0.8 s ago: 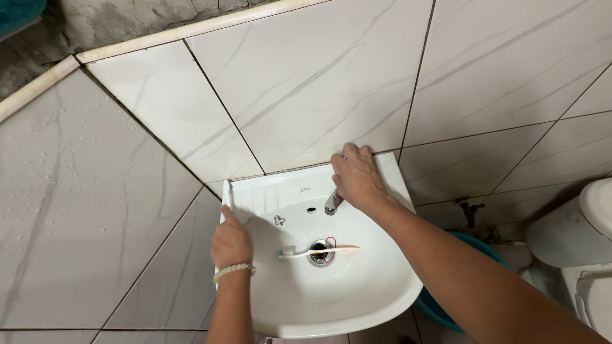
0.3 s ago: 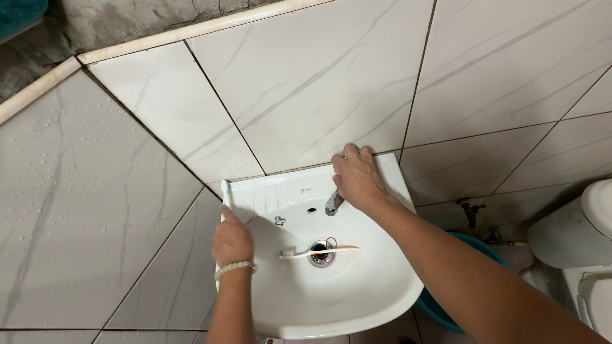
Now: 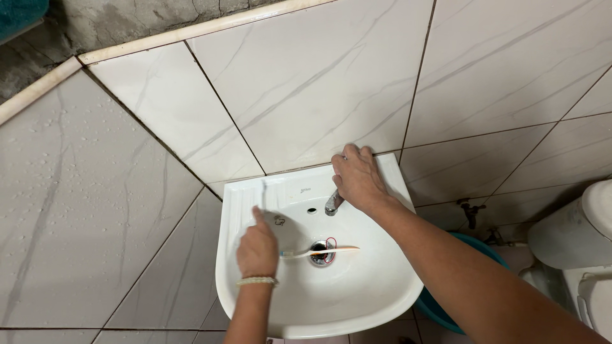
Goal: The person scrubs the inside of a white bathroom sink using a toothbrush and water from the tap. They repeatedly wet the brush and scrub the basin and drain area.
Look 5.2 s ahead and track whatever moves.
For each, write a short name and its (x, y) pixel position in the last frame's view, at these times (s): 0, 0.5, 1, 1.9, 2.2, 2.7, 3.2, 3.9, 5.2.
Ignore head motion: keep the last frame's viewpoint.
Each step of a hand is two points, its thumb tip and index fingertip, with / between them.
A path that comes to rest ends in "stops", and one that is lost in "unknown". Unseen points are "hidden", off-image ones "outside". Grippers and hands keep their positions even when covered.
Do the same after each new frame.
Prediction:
white toothbrush: (263, 200) (242, 203) (267, 200) (294, 195) (233, 206) (234, 205) (247, 204) (283, 202) (286, 201)
left hand: (261, 229)/(250, 209) (243, 225)/(232, 213) (264, 225)/(256, 217) (292, 227)/(279, 204) (236, 230)/(227, 216) (240, 229)/(227, 214) (252, 226)/(240, 216) (284, 236)/(271, 209) (288, 237)/(273, 208)

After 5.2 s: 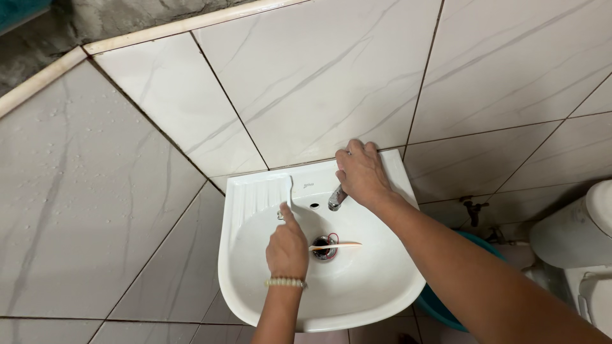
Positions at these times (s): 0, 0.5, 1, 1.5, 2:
white toothbrush: (289, 196) (291, 198) (274, 196) (273, 194) (259, 203)
left hand: (290, 231)/(276, 202) (292, 237)/(277, 208) (274, 228)/(263, 205) (274, 222)/(262, 203) (258, 233)/(247, 213)

